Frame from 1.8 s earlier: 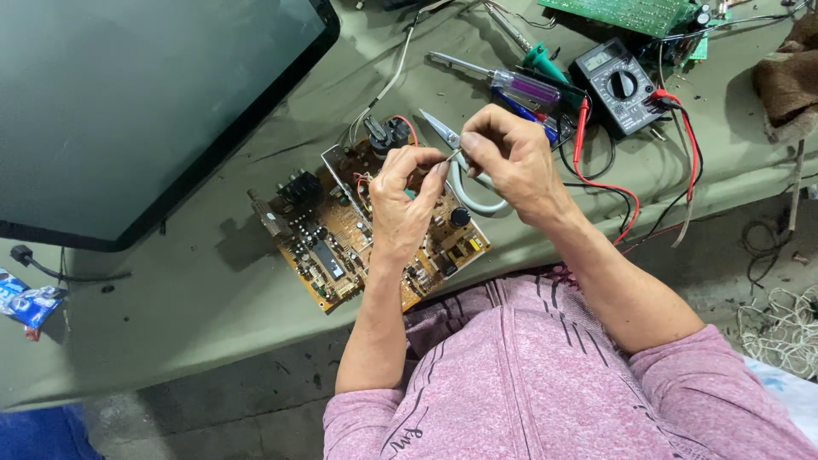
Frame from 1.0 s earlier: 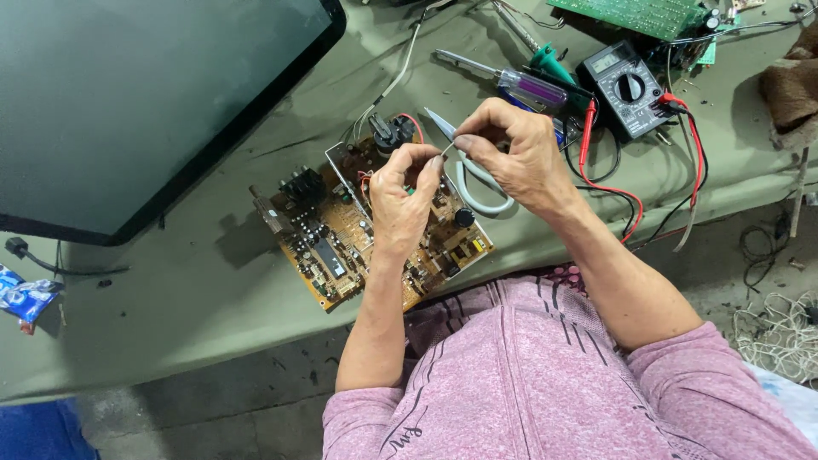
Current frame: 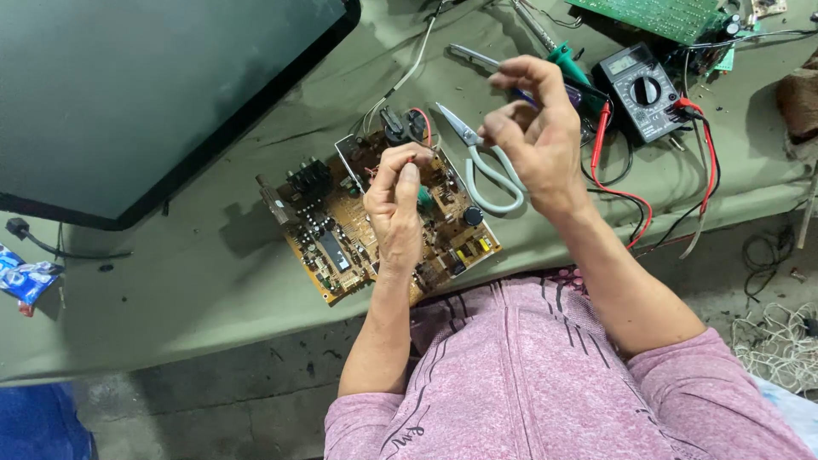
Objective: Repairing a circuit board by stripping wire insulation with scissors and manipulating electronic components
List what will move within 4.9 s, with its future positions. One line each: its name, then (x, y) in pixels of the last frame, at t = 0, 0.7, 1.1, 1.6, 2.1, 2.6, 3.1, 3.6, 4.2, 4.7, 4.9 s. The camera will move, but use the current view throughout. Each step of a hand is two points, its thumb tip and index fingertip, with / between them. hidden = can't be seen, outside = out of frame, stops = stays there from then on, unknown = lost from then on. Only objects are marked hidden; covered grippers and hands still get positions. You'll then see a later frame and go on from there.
grey-handled scissors: (479, 156) (479, 156) (479, 156) (482, 148) (501, 134) (527, 165) (507, 205) (485, 207) (493, 195) stops
red wire: (428, 128) (432, 130) (437, 129) (431, 126) (431, 140) (436, 135) (428, 131) (432, 136) (437, 132) (442, 126) (445, 126)
thin grey-white wire: (412, 137) (414, 147) (420, 142) (415, 142) (415, 137) (415, 134) (411, 141) (423, 88) stops
left hand: (412, 166)/(427, 158) (442, 173)/(455, 162) (444, 171)/(462, 152) (419, 169)/(429, 156) (409, 169)/(409, 157) (416, 168)/(407, 135) (412, 162)/(424, 163) (394, 167)/(403, 166) (396, 155)/(406, 158) (405, 144)/(417, 145) (409, 145)/(421, 145)
right hand: (488, 115)/(502, 76) (455, 158)/(451, 154) (475, 143)/(467, 138) (499, 190)/(500, 149) (508, 174)/(517, 123) (506, 212)/(499, 157) (491, 230)/(500, 176) (477, 237)/(483, 181) (483, 226)/(489, 165) (487, 222)/(496, 156) (491, 222)/(501, 154)

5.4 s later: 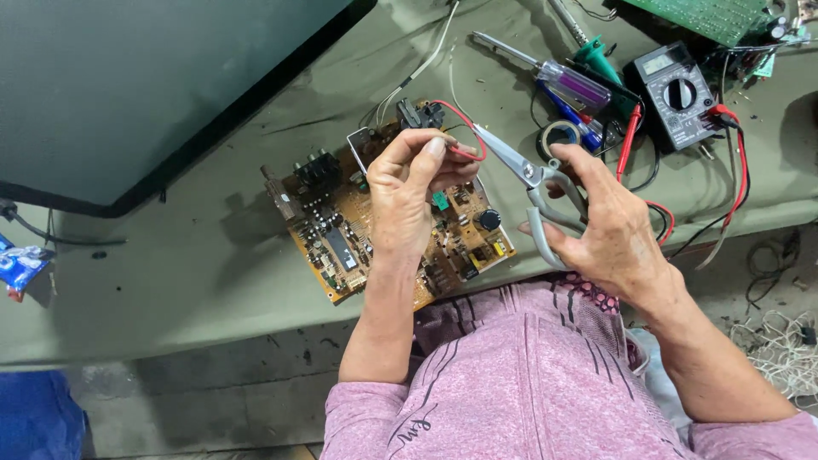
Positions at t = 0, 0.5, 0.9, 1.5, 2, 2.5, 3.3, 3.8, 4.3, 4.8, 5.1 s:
grey-handled scissors: (536, 187) (539, 198) (528, 198) (519, 189) (530, 188) (532, 187) (517, 187) (516, 187) (512, 187) (523, 182) (525, 181)
left hand: (441, 145)/(452, 144) (458, 149)/(470, 149) (466, 155)/(474, 153) (479, 163)/(468, 146) (464, 166)/(461, 128) (465, 162)/(469, 137) (459, 158)/(447, 133) (462, 166)/(445, 133) (465, 164)/(448, 136) (469, 159)/(456, 119) (468, 159)/(465, 130)
right hand: (528, 220)/(553, 145) (513, 239)/(548, 148) (519, 231)/(551, 157) (507, 229)/(541, 153) (513, 237)/(546, 151) (513, 235)/(545, 154) (501, 237)/(528, 159) (502, 236)/(528, 158) (500, 229)/(526, 155) (505, 229)/(536, 151) (508, 229)/(540, 151)

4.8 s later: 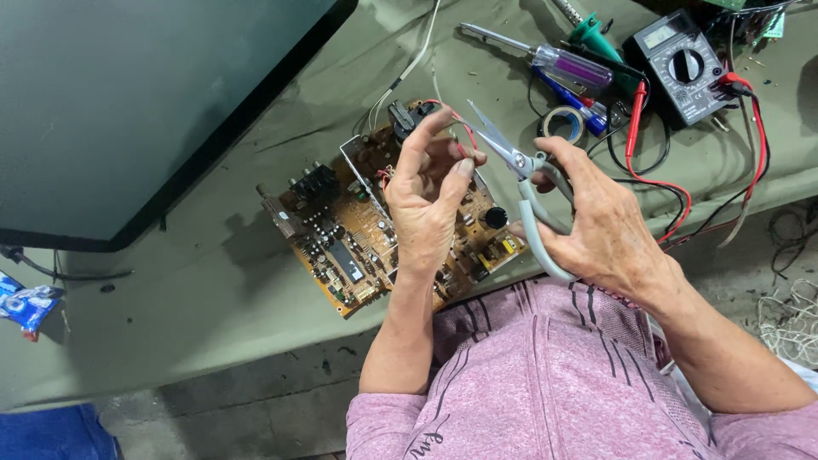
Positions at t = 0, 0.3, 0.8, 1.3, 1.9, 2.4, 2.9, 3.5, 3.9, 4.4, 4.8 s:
grey-handled scissors: (528, 178) (530, 177) (558, 162) (539, 183) (540, 196) (536, 206) (529, 209) (527, 208) (533, 208) (564, 193) (538, 183)
red wire: (470, 134) (466, 127) (453, 126) stops
left hand: (468, 160)/(451, 119) (467, 159)/(461, 130) (466, 166)/(477, 161) (465, 179)/(475, 181) (454, 181)/(466, 178) (453, 185)/(468, 180) (449, 183)/(468, 180) (450, 181)/(465, 179) (453, 181)/(466, 178) stops
right hand: (513, 229)/(539, 144) (516, 229)/(543, 144) (542, 218)/(569, 118) (556, 235)/(544, 142) (560, 236)/(556, 154) (545, 254)/(550, 168) (526, 248)/(546, 176) (521, 246)/(544, 176) (530, 253)/(544, 175) (570, 260)/(547, 162) (547, 241)/(538, 144)

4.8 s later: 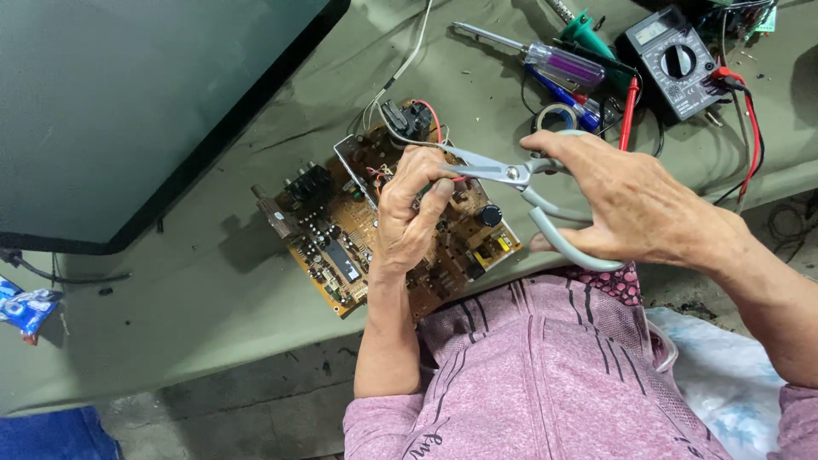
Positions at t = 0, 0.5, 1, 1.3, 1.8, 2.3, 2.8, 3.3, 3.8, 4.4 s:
grey-handled scissors: (528, 181) (524, 186) (524, 190) (527, 194) (525, 198) (525, 199) (556, 185) (543, 199) (511, 215) (505, 216)
left hand: (447, 182)/(459, 182) (444, 180)/(457, 180) (441, 180)/(455, 176) (444, 183)/(457, 179) (448, 183)/(459, 180) (447, 181)/(459, 179) (451, 181)/(464, 177) (439, 178)/(448, 170) (433, 184)/(442, 173) (434, 182)/(440, 172)
right hand: (538, 240)/(527, 143) (539, 240)/(534, 143) (535, 244)/(535, 148) (535, 238)/(538, 157) (519, 235)/(537, 165) (522, 233)/(539, 170) (548, 238)/(555, 154) (541, 228)/(521, 190) (508, 246)/(490, 197) (496, 255)/(486, 185)

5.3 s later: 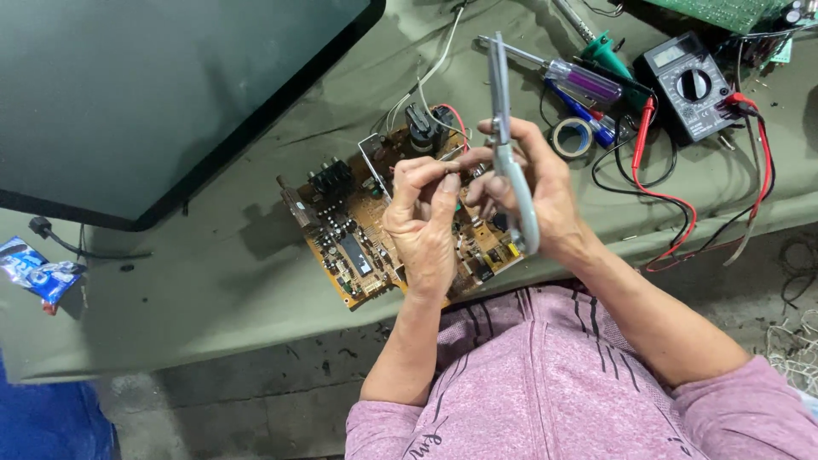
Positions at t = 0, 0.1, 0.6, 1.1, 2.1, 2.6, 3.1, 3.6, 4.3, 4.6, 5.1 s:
grey-handled scissors: (505, 153) (493, 152) (477, 149) (501, 127) (514, 113) (517, 113) (514, 116) (534, 158) (542, 207) (532, 213) (543, 213)
red wire: (463, 126) (459, 120) (449, 116) (480, 133) (489, 128) (488, 128) (482, 120) (478, 128) (480, 133) (483, 130) (485, 125)
left hand: (450, 174)/(453, 163) (455, 174)/(457, 163) (464, 162)/(460, 152) (448, 164)/(449, 160) (457, 162)/(463, 160) (471, 166)/(473, 162) (501, 149)/(503, 138) (464, 149)/(452, 135) (469, 160)/(470, 141) (483, 162)/(481, 152) (482, 164)/(477, 154)
right hand: (493, 188)/(485, 133) (478, 184)/(470, 130) (466, 177)/(463, 130) (498, 154)/(475, 117) (515, 131)/(485, 109) (518, 131)/(486, 116) (514, 139)/(489, 112) (521, 192)/(516, 133) (527, 243)/(523, 175) (524, 245)/(511, 192) (565, 229)/(508, 205)

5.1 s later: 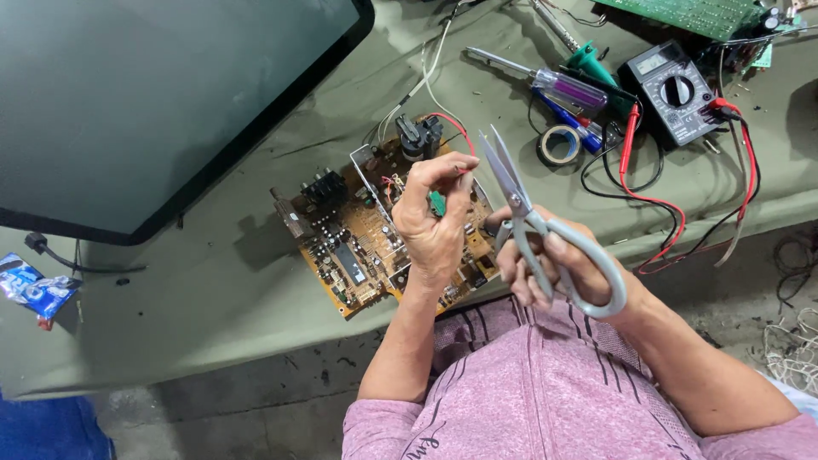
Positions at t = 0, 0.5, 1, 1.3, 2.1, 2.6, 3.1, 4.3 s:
grey-handled scissors: (528, 222) (609, 137) (559, 122) (550, 152) (522, 214) (524, 255) (610, 164) (600, 218)
red wire: (468, 138) (479, 137) (484, 136) (491, 140) (465, 140) (475, 147) (466, 146) (477, 147)
left hand: (466, 175)/(461, 167) (489, 177)/(495, 170) (501, 177)/(500, 176) (508, 180)/(511, 195) (493, 188)/(493, 212) (503, 161)/(511, 184) (503, 153)/(504, 172) (510, 154)/(502, 179)
right hand: (548, 238)/(495, 215) (613, 166)/(559, 126) (567, 161)/(523, 113) (543, 188)/(521, 128) (513, 242)/(504, 171) (506, 282)/(508, 197) (575, 211)/(583, 131) (592, 245)/(578, 194)

